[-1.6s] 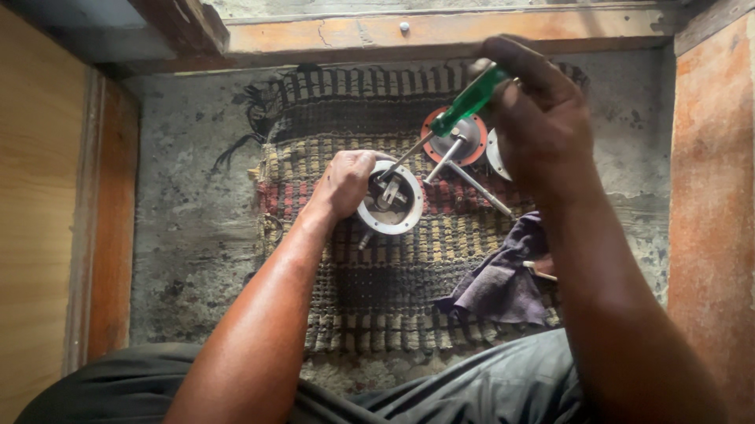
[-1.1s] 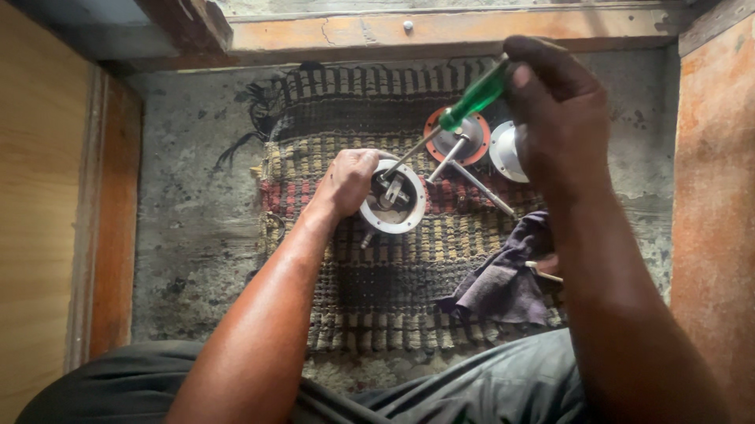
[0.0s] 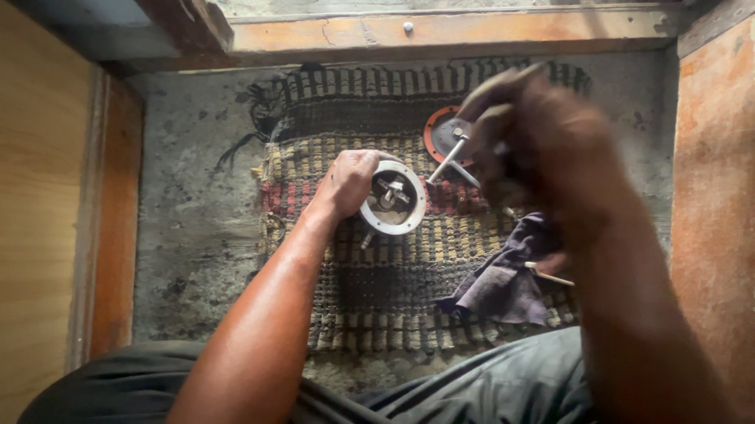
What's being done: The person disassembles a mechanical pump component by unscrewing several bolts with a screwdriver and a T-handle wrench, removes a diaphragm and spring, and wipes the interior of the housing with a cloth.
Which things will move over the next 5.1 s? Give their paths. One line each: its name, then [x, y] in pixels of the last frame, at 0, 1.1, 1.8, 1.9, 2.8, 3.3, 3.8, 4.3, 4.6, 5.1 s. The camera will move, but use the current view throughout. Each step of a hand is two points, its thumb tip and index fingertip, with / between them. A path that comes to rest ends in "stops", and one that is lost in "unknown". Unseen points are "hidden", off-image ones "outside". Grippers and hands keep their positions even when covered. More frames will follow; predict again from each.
round metal pump housing: [392, 198] [392, 199] [392, 199] [391, 200] [444, 138] [375, 184] [369, 206] stops
small metal pin with screw: hidden hidden hidden hidden hidden hidden [427, 155] [432, 136] [445, 130] [451, 128]
left hand: [374, 154]/[392, 159] [375, 153]/[395, 161] [389, 169]/[397, 164] [389, 176]/[398, 168] [458, 142]/[458, 114] [367, 171]/[378, 146] [420, 164]/[423, 149] [424, 141]/[416, 141] [436, 134]/[433, 132] [443, 132]/[442, 135]
right hand: [520, 83]/[470, 127] [434, 168]/[430, 161] [449, 176]/[442, 176] [436, 202]/[432, 193] [469, 134]/[438, 135] [441, 216]/[448, 197] [446, 157]/[440, 164] [459, 142]/[449, 133] [457, 133]/[450, 125] [459, 138]/[457, 131]

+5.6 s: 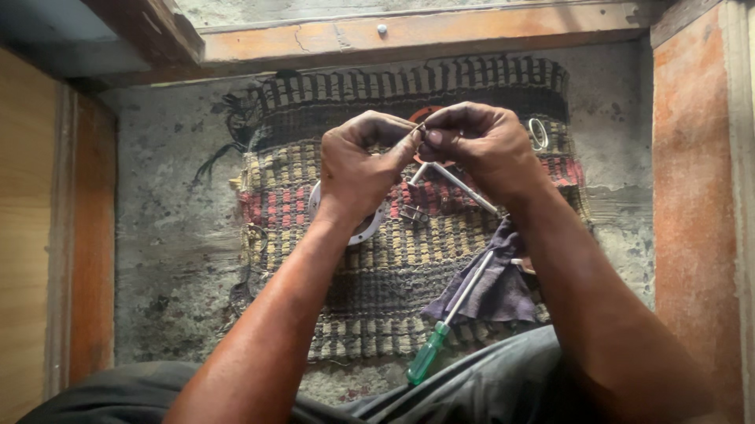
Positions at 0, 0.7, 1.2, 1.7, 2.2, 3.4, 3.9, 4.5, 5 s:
round metal pump housing: [348, 212] [348, 212] [354, 209] [359, 179] [419, 171] [308, 127] [290, 115] [342, 141] [349, 156]
purple cloth rag: [494, 283] [494, 283] [494, 283] [494, 283] [494, 283] outside [543, 246] [558, 218] [419, 221]
small metal pin with screw: [420, 127] [417, 159] hidden hidden hidden hidden hidden hidden hidden
left hand: [416, 139]/[414, 133] [410, 160]/[406, 153] [356, 194]/[346, 183] [347, 150]/[353, 157] [361, 159]/[389, 144] [221, 92]/[290, 69] [209, 103]/[256, 76] [289, 111]/[326, 84] [301, 106]/[357, 120]
right hand: [430, 137]/[426, 127] [425, 169]/[419, 164] [485, 197]/[479, 172] [451, 284]/[451, 257] [429, 181]/[400, 184] [698, 234]/[679, 219] [560, 204]/[586, 211] [565, 182]/[554, 194] [462, 172]/[439, 168]

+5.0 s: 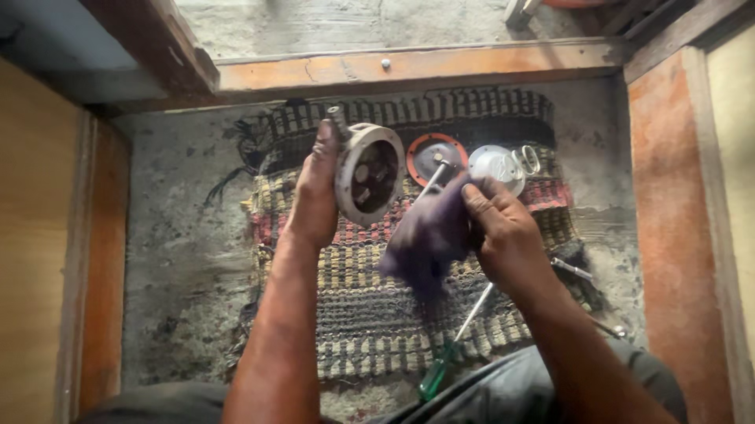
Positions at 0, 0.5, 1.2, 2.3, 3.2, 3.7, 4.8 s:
round metal pump housing: [369, 174] [385, 184] [386, 170] [423, 228] [421, 227] [397, 197] [415, 196]
purple cloth rag: [431, 236] [404, 211] [478, 198] [439, 222] [436, 217] [499, 182] [481, 205]
left hand: [320, 127]/[369, 138] [351, 134]/[387, 145] [337, 132]/[384, 131] [402, 166]/[447, 200] [406, 167]/[445, 196] [357, 136]/[418, 161] [364, 165]/[421, 161]
right hand: [472, 188]/[450, 185] [409, 217]/[401, 214] [497, 193]/[479, 173] [433, 202]/[439, 189] [436, 198]/[438, 182] [532, 150]/[500, 140] [510, 175]/[466, 171]

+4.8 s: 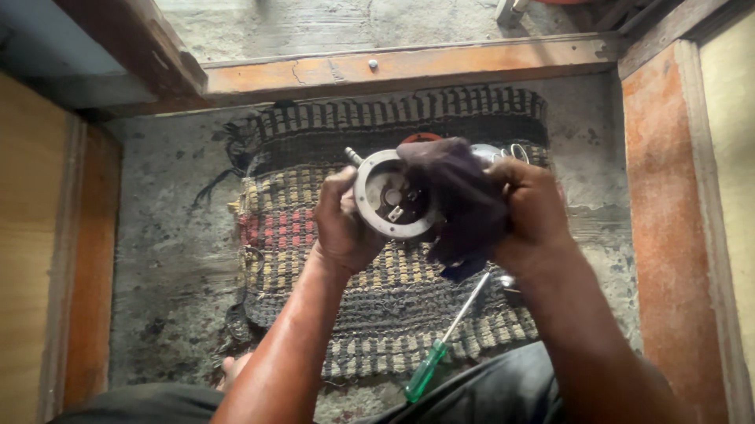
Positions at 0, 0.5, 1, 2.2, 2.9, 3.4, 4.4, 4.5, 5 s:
round metal pump housing: [396, 194] [389, 188] [400, 173] [393, 187] [360, 174] [397, 173] [393, 192] [399, 178] [387, 187]
purple cloth rag: [460, 203] [398, 196] [414, 200] [404, 201] [490, 169] [420, 193] [409, 194] [423, 202] [412, 195]
left hand: [344, 165]/[402, 160] [368, 151]/[391, 151] [407, 161]/[406, 141] [364, 143]/[393, 151] [290, 146]/[350, 137] [386, 169]/[404, 144] [358, 150]/[395, 155] [391, 173]/[402, 150] [345, 134]/[393, 154]
right hand: [487, 171]/[446, 169] [395, 235]/[380, 187] [490, 166]/[444, 144] [400, 202]/[405, 171] [534, 110]/[505, 117] [466, 208]/[424, 153] [401, 234]/[399, 184] [481, 166]/[440, 143] [399, 219]/[396, 192]

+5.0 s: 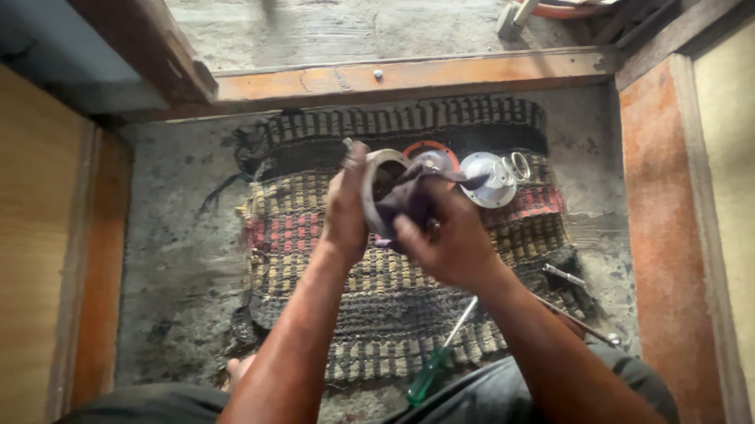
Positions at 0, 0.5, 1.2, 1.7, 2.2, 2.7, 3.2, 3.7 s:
round metal pump housing: [390, 192] [395, 195] [416, 223] [425, 216] [363, 175] [387, 199] [391, 202] [400, 202]
purple cloth rag: [415, 200] [482, 176] [440, 220] [452, 241] [481, 170] [408, 204] stops
left hand: [350, 140]/[397, 160] [334, 138]/[416, 173] [405, 170]/[439, 204] [446, 211]/[423, 171] [293, 135]/[370, 136] [366, 159]/[399, 161] [349, 149]/[413, 164] [364, 156]/[410, 163]
right hand: [402, 224]/[399, 197] [480, 170]/[485, 149] [424, 205]/[440, 198] [422, 203]/[419, 206] [510, 144]/[482, 139] [409, 222]/[405, 188] [391, 225]/[391, 207] [413, 210]/[411, 201]

